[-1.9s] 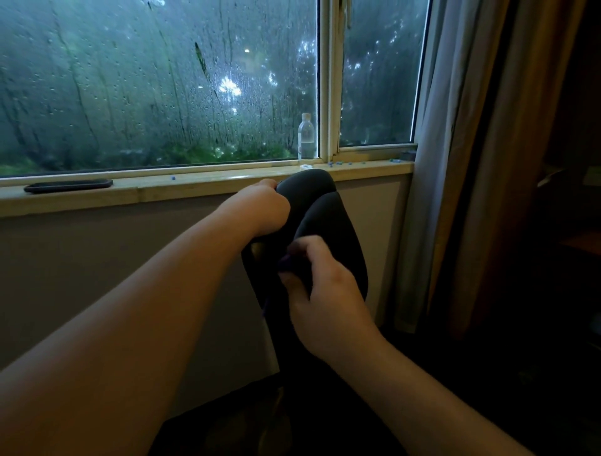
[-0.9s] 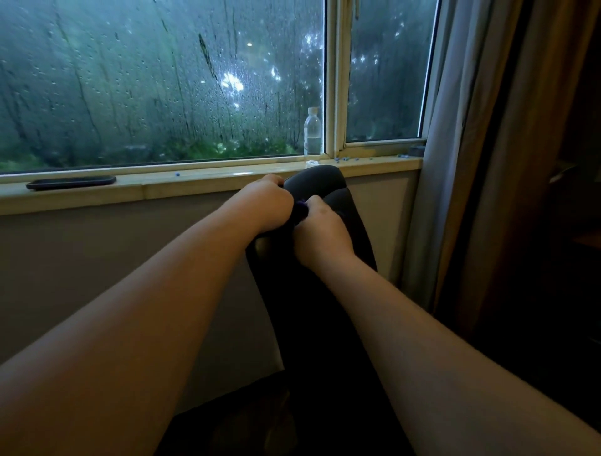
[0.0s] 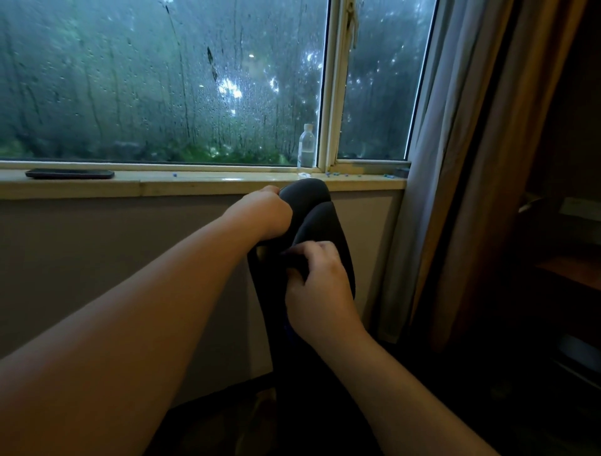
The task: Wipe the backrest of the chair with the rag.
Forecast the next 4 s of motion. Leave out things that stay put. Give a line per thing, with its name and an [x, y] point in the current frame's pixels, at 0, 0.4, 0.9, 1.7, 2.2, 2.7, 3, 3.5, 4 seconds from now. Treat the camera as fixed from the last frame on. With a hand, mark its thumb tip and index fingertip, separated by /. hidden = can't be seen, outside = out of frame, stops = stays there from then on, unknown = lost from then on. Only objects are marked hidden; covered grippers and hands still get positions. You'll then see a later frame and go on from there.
black office chair: [302, 362] [304, 317] [302, 307] [300, 359] [296, 317] [294, 298] [297, 287] [297, 279] [299, 289]
purple rag: [295, 262] [299, 205] [309, 196] [292, 258] [311, 232] [301, 213] [314, 193] [329, 192] [309, 209]
left hand: [275, 209]/[277, 190] [274, 208]/[276, 191] [274, 206]/[278, 191] [276, 214]/[274, 198] [291, 189]/[287, 198] [290, 194]/[283, 197] [289, 190]/[283, 191] [287, 196]/[282, 197] [289, 197]/[283, 198]
right hand: [287, 269]/[283, 246] [291, 220]/[295, 202] [310, 205]/[312, 199] [284, 264]/[283, 256] [298, 234]/[304, 226] [295, 218]/[294, 211] [314, 204]/[312, 196] [331, 195]/[331, 191] [308, 218]/[298, 205]

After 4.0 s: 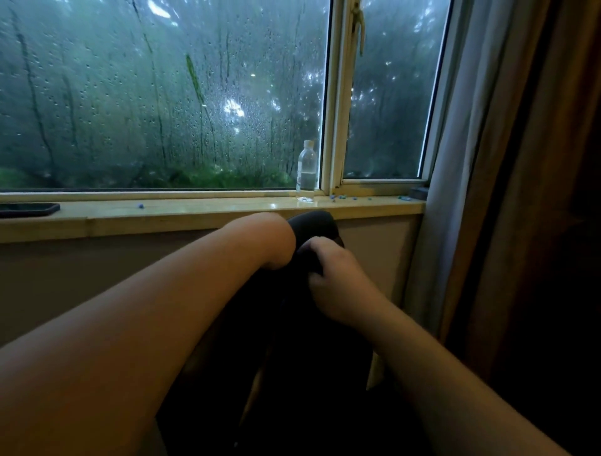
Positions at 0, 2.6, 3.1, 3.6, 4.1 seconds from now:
black office chair: [296, 386] [286, 416] [286, 399] [286, 384] [340, 403]
purple rag: [309, 261] [299, 311] [324, 224] [325, 236] [247, 425]
right hand: [307, 274]/[293, 256] [284, 316]/[271, 296] [327, 233]/[323, 227] [326, 247]/[316, 233] [228, 441]/[206, 403]

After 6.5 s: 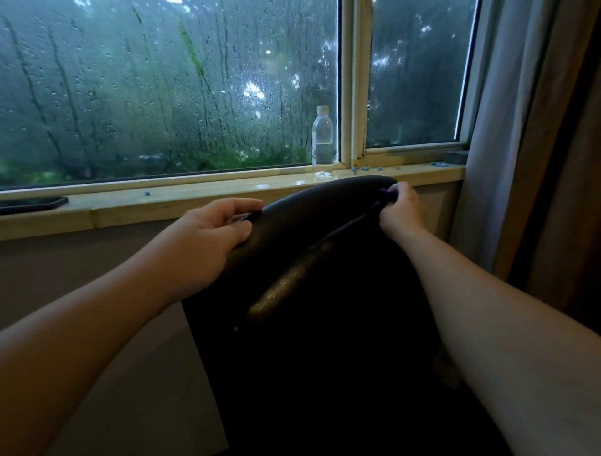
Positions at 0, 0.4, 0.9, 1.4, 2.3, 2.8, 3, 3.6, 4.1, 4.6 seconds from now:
black office chair: [329, 367] [341, 368] [366, 348] [355, 388] outside outside outside [395, 446] [420, 453] [420, 453]
purple rag: [387, 196] [410, 191] [282, 273] [278, 407] outside outside outside outside outside outside
left hand: [249, 226]/[268, 211] [252, 222]/[267, 210] [250, 219]/[265, 205] [224, 242]/[252, 236] outside/[301, 376] unknown
right hand: [385, 208]/[382, 193] [416, 199]/[418, 192] [278, 278]/[271, 262] outside/[215, 447] outside outside outside outside outside outside

